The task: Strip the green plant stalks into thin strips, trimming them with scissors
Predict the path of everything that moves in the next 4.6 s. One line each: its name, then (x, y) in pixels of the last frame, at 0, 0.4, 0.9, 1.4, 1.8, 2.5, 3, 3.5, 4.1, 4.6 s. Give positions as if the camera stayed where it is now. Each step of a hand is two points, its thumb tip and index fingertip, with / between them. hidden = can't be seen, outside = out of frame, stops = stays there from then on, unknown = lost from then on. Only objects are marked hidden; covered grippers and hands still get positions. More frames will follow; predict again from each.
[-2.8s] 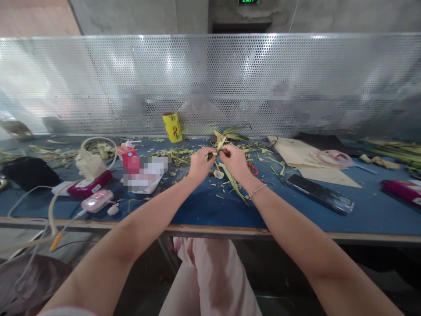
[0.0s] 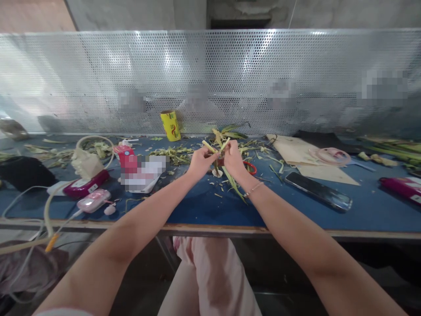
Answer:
right hand: (224, 143)/(222, 145) (226, 142)/(224, 145) (227, 141)/(226, 145) (218, 148)/(218, 151) (223, 143)/(217, 149) (216, 147)/(216, 151) (213, 150)/(214, 152) (215, 149)/(214, 152) (216, 152)/(213, 150) (216, 154)/(217, 147)

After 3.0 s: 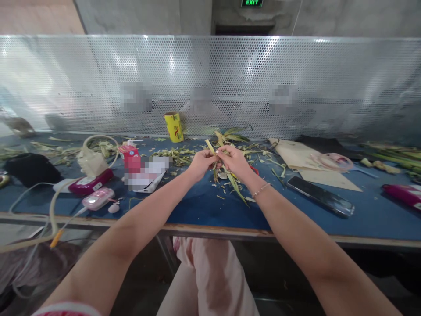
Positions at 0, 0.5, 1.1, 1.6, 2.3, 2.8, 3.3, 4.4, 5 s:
left hand: (224, 156)/(220, 158) (224, 158)/(222, 158) (221, 155)/(221, 157) (220, 154)/(220, 156) (214, 149)/(215, 151) (220, 152)/(219, 154) (216, 150)/(215, 153) stops
right hand: (216, 151)/(216, 154) (218, 151)/(217, 153) (219, 154)/(216, 152) (219, 156)/(219, 149) (219, 153)/(222, 155) (220, 157)/(230, 157) (220, 156)/(220, 158) (220, 154)/(222, 160) (219, 152)/(222, 156)

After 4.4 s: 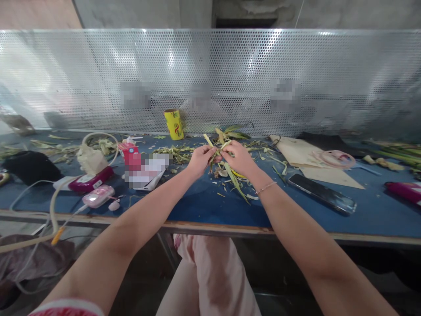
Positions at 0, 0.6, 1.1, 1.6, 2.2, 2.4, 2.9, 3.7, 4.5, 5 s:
left hand: (218, 148)/(218, 151) (217, 148)/(218, 151) (220, 148)/(220, 151) (215, 147)/(221, 149) (211, 148)/(212, 152) (210, 147)/(211, 151) (209, 143)/(210, 149) (220, 158)/(213, 148) (220, 161)/(216, 143) (219, 158)/(220, 149)

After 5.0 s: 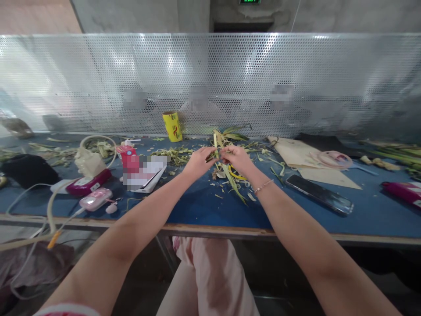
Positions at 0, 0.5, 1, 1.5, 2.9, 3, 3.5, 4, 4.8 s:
left hand: (217, 160)/(218, 150) (215, 158)/(216, 148) (217, 160)/(209, 148) (219, 155)/(215, 156) (220, 163)/(217, 163) (221, 164)/(217, 162) (223, 168)/(219, 162) (224, 164)/(218, 161) (217, 159)/(213, 159)
right hand: (218, 154)/(220, 154) (219, 155)/(220, 154) (221, 150)/(220, 151) (220, 149)/(220, 147) (222, 147)/(221, 154) stops

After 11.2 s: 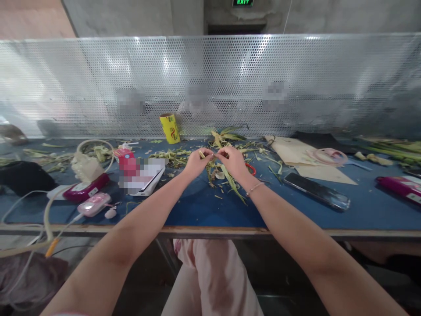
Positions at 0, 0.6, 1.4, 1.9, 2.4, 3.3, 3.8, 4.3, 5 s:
right hand: (214, 154)/(217, 157) (214, 159)/(215, 160) (215, 157)/(212, 156) (217, 156)/(213, 157) (217, 154)/(213, 156) (213, 148)/(213, 150) (211, 149)/(211, 150) (215, 146)/(214, 149) (218, 152)/(217, 152)

